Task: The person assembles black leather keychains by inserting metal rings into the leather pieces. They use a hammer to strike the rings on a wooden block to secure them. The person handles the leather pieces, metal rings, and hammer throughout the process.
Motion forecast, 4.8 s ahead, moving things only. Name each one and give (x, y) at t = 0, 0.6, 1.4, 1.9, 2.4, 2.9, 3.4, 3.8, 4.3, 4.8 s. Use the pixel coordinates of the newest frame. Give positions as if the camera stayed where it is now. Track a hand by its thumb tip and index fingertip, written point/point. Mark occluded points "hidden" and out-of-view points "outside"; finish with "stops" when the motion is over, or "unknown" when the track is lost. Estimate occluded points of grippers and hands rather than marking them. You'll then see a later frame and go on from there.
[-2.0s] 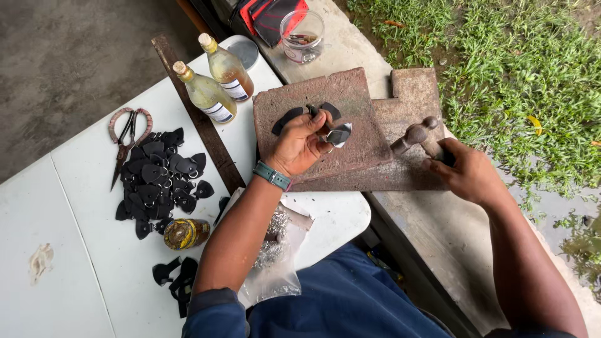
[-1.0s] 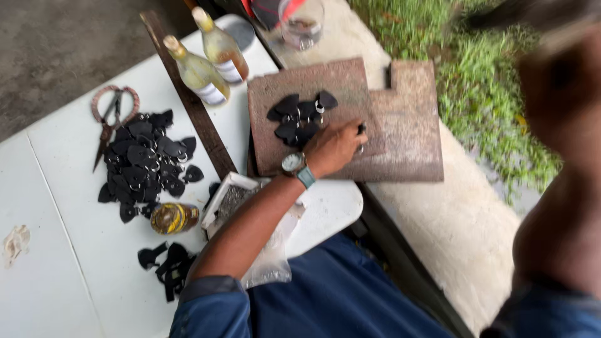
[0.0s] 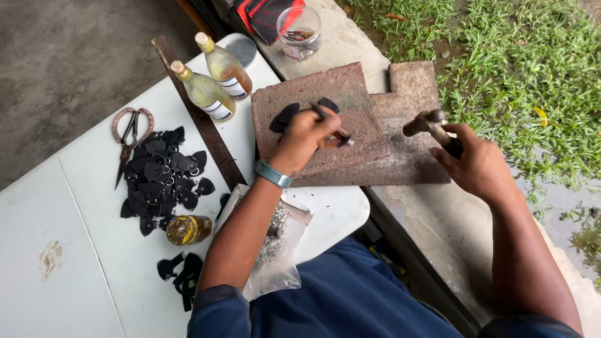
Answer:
ball-peen hammer: (447, 142) (392, 107) (426, 177) (396, 174) stops
metal punch rod: (325, 118) (362, 137) (315, 116) (319, 121) (328, 130) (290, 106) (318, 108) (341, 110) (330, 117) (338, 122)
black leather keychain: (345, 140) (358, 149) (335, 132) (338, 136) (349, 145) (346, 117) (328, 92) stops
black leather keychain: (328, 104) (328, 104) (328, 104) (328, 104) (328, 104) (328, 104) (352, 117) (371, 126) (350, 140) (349, 140)
left hand: (335, 122)/(340, 127) (364, 142)/(360, 135) (315, 112)/(325, 119) (319, 116)/(328, 120) (338, 133)/(339, 138) (305, 109)/(304, 110) (321, 113)/(321, 111) (363, 121)/(361, 129) (347, 127)/(340, 128) (349, 134)/(341, 140)
right hand: (434, 153)/(447, 132) (425, 117)/(432, 113) (427, 188)/(428, 160) (426, 182)/(439, 143) (347, 153)/(344, 141) (357, 112)/(352, 94) (359, 88)/(363, 75) (375, 148)/(386, 129) (361, 157)/(357, 151) (356, 179)/(355, 151)

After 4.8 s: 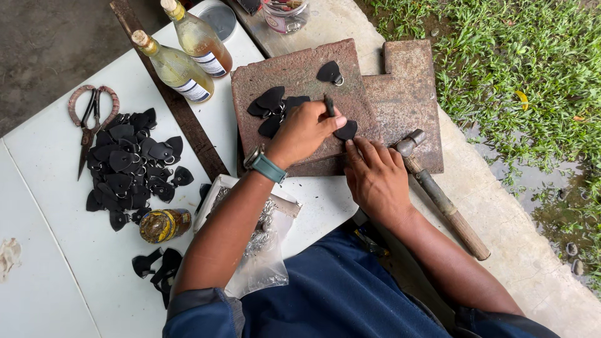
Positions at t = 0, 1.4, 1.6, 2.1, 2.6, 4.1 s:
ball-peen hammer: (434, 190) (432, 174) (460, 157) (413, 102) (559, 38) hidden
metal punch rod: (330, 107) (353, 115) (353, 117) (353, 122) (351, 129) hidden
black leather keychain: (346, 131) (353, 128) (352, 132) (352, 137) (349, 144) (359, 127)
left hand: (342, 121)/(333, 127) (356, 125)/(352, 118) (357, 127)/(353, 119) (354, 130)/(358, 107) (348, 134)/(353, 125) (340, 147)/(364, 138)
right hand: (349, 170)/(349, 141) (431, 187)/(437, 161) (441, 160)/(446, 140) (430, 99)/(432, 101) (499, 50)/(499, 55) (372, 137)/(362, 108)

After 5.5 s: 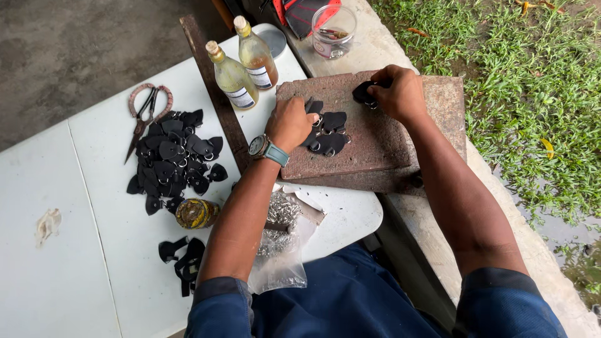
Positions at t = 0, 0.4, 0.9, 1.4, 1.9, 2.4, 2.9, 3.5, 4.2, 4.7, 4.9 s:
ball-peen hammer: (417, 182) (417, 182) (417, 182) (417, 182) (417, 182) (417, 182) (450, 177) (477, 140) (474, 116) (482, 124) (474, 180)
metal punch rod: (308, 104) (332, 101) (372, 135) (363, 107) (367, 116) (366, 119) (370, 125) (381, 142) (373, 140) (367, 132) (326, 111)
black leather keychain: hidden (342, 116) (380, 152) (371, 143) (375, 144) (374, 144) (374, 144) (378, 155) (371, 154) (369, 149) (350, 126)
left hand: (316, 117)/(304, 108) (333, 110)/(332, 115) (380, 136)/(367, 131) (371, 119)/(369, 116) (375, 129)/(367, 126) (374, 131)/(370, 127) (375, 138)/(373, 132) (379, 148)/(380, 131) (373, 147)/(374, 133) (365, 139)/(363, 133) (335, 111)/(341, 109)
right hand: (371, 90)/(378, 80) (347, 126)/(351, 97) (379, 161)/(393, 144) (372, 172)/(375, 158) (375, 175)/(374, 157) (382, 180)/(373, 159) (425, 196)/(436, 171) (467, 130)/(486, 129) (500, 84)/(507, 101) (466, 133)/(486, 133) (462, 172)/(470, 157)

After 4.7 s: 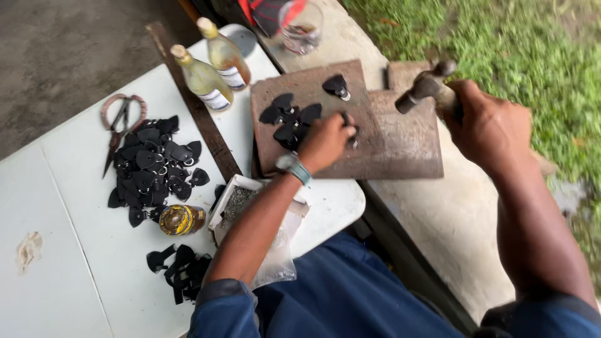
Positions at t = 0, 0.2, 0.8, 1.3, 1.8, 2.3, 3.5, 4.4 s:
ball-peen hammer: (451, 101) (447, 156) (475, 104) (460, 112) (437, 182) hidden (416, 140) (416, 140)
metal punch rod: (348, 122) (306, 104) (351, 130) (346, 126) (297, 95) (352, 136) (315, 102) (345, 110)
black leather keychain: (352, 139) (330, 117) (352, 144) (355, 141) (324, 112) (363, 139) (337, 89) (338, 85)
left hand: (348, 129)/(345, 123) (315, 104)/(321, 101) (357, 136)/(352, 129) (350, 131)/(348, 125) (303, 101)/(310, 97) (357, 142)/(355, 132) (320, 111)/(311, 108) (362, 118)/(359, 126)
right hand: (442, 114)/(461, 113) (442, 153)/(449, 138) (436, 122)/(454, 118) (442, 115)/(453, 103) (430, 180)/(432, 157) (369, 149)/(372, 125) (345, 85)/(343, 72) (387, 138)/(380, 110)

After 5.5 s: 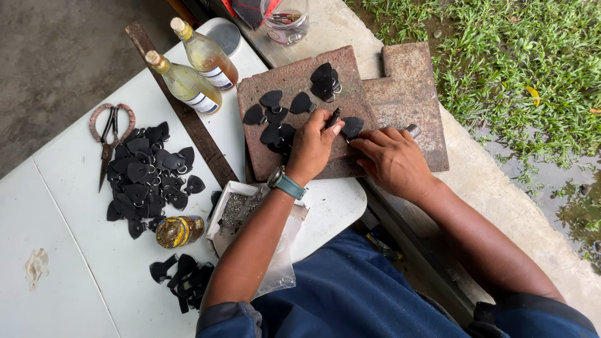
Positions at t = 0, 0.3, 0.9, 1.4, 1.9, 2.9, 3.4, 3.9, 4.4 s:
ball-peen hammer: (412, 132) (412, 132) (412, 132) (422, 174) (424, 97) (437, 67) (437, 168) (390, 167) (390, 167)
metal punch rod: (333, 118) (325, 109) (337, 106) (336, 106) (351, 118) (353, 124) (269, 102) (282, 90) (323, 63)
black leather keychain: (351, 128) (346, 134) (348, 130) (350, 132) (351, 134) (352, 140) (296, 118) (318, 83) (321, 82)
left hand: (340, 124)/(336, 118) (335, 124)/(330, 122) (350, 116)/(345, 115) (349, 113)/(345, 113) (357, 129)/(355, 116) (355, 132)/(351, 124) (274, 105)/(284, 108) (298, 91)/(301, 87) (330, 67)/(321, 68)
right hand: (361, 162)/(354, 142) (361, 163)/(355, 148) (362, 163)/(353, 143) (419, 190)/(423, 156) (427, 113)/(442, 102) (441, 77)/(451, 82) (436, 164)/(435, 147) (410, 171)/(419, 139) (333, 120)/(334, 85)

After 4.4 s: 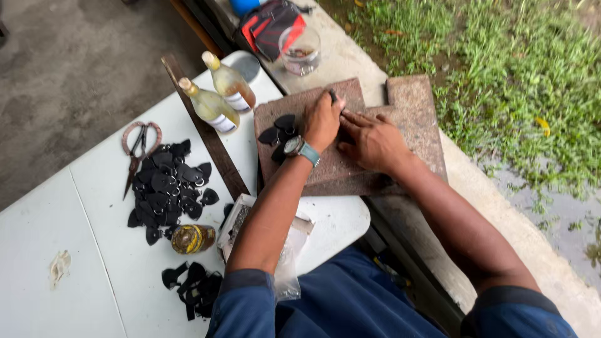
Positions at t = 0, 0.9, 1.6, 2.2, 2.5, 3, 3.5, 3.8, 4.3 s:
ball-peen hammer: (385, 185) (385, 185) (385, 185) (385, 185) (385, 185) (404, 189) (415, 195) (425, 184) (445, 110)
metal punch rod: (333, 98) (341, 137) (331, 139) (336, 137) (338, 135) (340, 132) (340, 133) (348, 141) (355, 150)
left hand: (339, 102)/(331, 102) (349, 151)/(341, 153) (336, 154)/(333, 150) (347, 148)/(341, 142) (347, 144)/(344, 144) (348, 139)/(345, 140) (350, 140)/(346, 141) (353, 147)/(347, 143) (357, 158)/(352, 145)
right hand: (341, 149)/(342, 118) (383, 175)/(378, 153) (355, 194)/(353, 167) (353, 194)/(350, 165) (353, 194)/(349, 166) (400, 196)/(407, 167) (419, 211)/(423, 183) (425, 192)/(427, 171) (407, 102)/(408, 87)

